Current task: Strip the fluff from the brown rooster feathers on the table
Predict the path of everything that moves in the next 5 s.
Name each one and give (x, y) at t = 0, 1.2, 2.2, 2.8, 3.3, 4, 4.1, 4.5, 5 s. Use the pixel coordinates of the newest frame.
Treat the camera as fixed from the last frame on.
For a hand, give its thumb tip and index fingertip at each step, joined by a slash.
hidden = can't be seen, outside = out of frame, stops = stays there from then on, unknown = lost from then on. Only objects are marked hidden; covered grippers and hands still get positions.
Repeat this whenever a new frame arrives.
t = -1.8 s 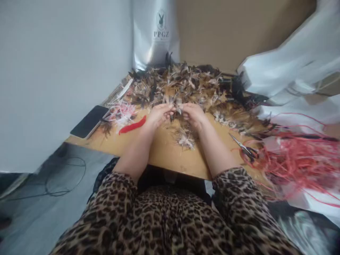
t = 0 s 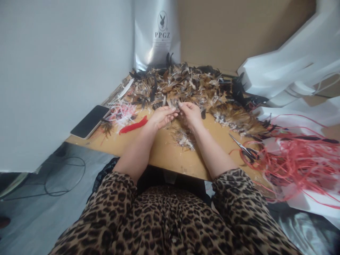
bunch of brown rooster feathers: (173, 100) (174, 98) (174, 97) (168, 95) (177, 99) (183, 100) stops
left hand: (176, 109)/(177, 110) (178, 107)/(177, 108) (178, 107)/(177, 110) (174, 105)/(173, 107) (179, 111)/(179, 113) (181, 112)/(182, 114) (180, 112)/(181, 114) (179, 114)/(181, 116) (178, 115)/(179, 117)
right hand: (178, 103)/(179, 107) (180, 104)/(182, 105) (185, 100)/(187, 102) (187, 105)/(188, 110) (177, 108)/(181, 110) (177, 108)/(182, 109) (177, 108)/(181, 109) (176, 109)/(181, 112) (176, 110)/(179, 112)

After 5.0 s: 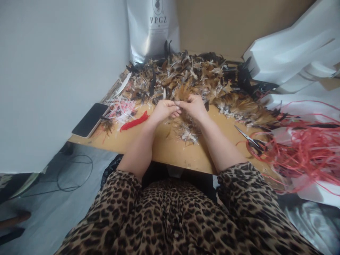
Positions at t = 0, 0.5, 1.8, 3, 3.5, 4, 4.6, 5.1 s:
bunch of brown rooster feathers: (182, 94) (166, 87) (178, 95) (177, 98) (176, 97) (179, 100) (177, 95) (180, 96)
single brown rooster feather: hidden (180, 105) (188, 106) (182, 112) (182, 112) (182, 110) hidden hidden
left hand: (179, 108)/(180, 110) (171, 93)/(171, 97) (179, 105)/(178, 107) (180, 109)/(177, 110) (179, 107)/(176, 109) (181, 112)/(178, 113) (179, 103)/(177, 105) (183, 107)/(181, 110)
right hand: (176, 103)/(180, 105) (182, 104)/(183, 104) (193, 107)/(194, 105) (188, 115)/(185, 115) (189, 115)/(187, 115) (189, 112)/(187, 112) (180, 102)/(182, 105) (180, 102)/(182, 105)

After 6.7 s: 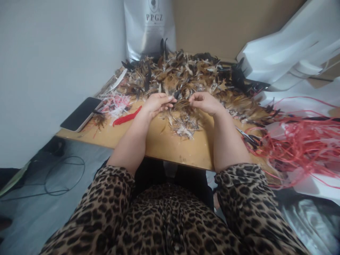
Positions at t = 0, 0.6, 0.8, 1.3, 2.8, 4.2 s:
bunch of brown rooster feathers: (170, 87) (172, 90) (172, 90) (171, 85) (173, 86) (164, 82)
left hand: (174, 98)/(173, 100) (175, 101)/(174, 102) (175, 100)/(174, 101) (176, 94)/(175, 96) (177, 97)/(176, 100) (168, 90)/(168, 91)
right hand: (189, 106)/(190, 104) (192, 101)/(193, 100) (191, 99)/(192, 97) (177, 90)/(180, 96) (177, 91)/(179, 95) (181, 111)/(186, 111)

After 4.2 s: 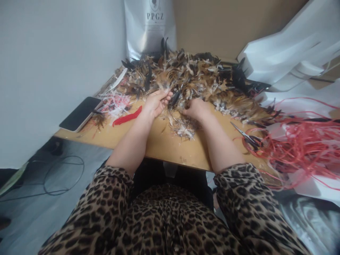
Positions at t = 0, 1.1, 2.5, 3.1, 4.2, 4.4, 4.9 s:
bunch of brown rooster feathers: (164, 81) (163, 81) (171, 90) (165, 81) (173, 87) stops
single brown rooster feather: hidden (180, 104) (176, 102) (174, 97) hidden hidden hidden
left hand: (169, 90)/(169, 91) (169, 89)/(168, 90) (176, 100)/(175, 102) (170, 90)/(169, 92) (178, 97)/(176, 99) stops
right hand: (182, 111)/(187, 111) (184, 103)/(183, 102) (179, 101)/(179, 101) (178, 97)/(180, 98) stops

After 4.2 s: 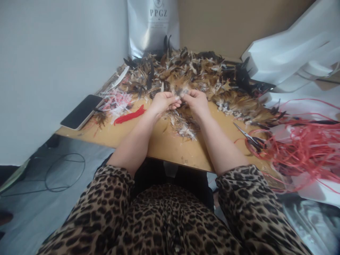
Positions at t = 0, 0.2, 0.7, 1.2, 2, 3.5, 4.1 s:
left hand: (181, 97)/(179, 99) (180, 96)/(179, 98) (180, 96)/(180, 99) (181, 97)/(179, 100) (181, 102)/(181, 104) (182, 102)/(182, 106) (182, 102)/(180, 107)

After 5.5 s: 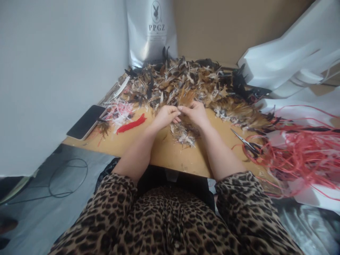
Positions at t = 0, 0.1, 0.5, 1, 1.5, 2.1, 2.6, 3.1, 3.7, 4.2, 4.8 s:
bunch of brown rooster feathers: (185, 98) (186, 98) (186, 97) (182, 98) (174, 94) (170, 92) (175, 96) (179, 98) (180, 96) (181, 97) (165, 90)
left hand: (180, 113)/(181, 116) (180, 113)/(182, 115) (180, 112)/(181, 116) (181, 109)/(182, 112) (176, 102)/(175, 105) (173, 100)/(172, 103) (177, 105)/(178, 107) (179, 106)/(180, 107) (180, 107)/(179, 109) (181, 109)/(182, 111) (170, 98)/(170, 100)
right hand: (178, 107)/(183, 110) (178, 107)/(183, 109) (178, 106)/(183, 109) (179, 105)/(184, 107) (182, 109)/(183, 111) (183, 121)/(182, 122) (185, 104)/(188, 105) (180, 104)/(183, 106) (179, 103)/(183, 106) (179, 104)/(184, 107) (185, 115)/(185, 116)

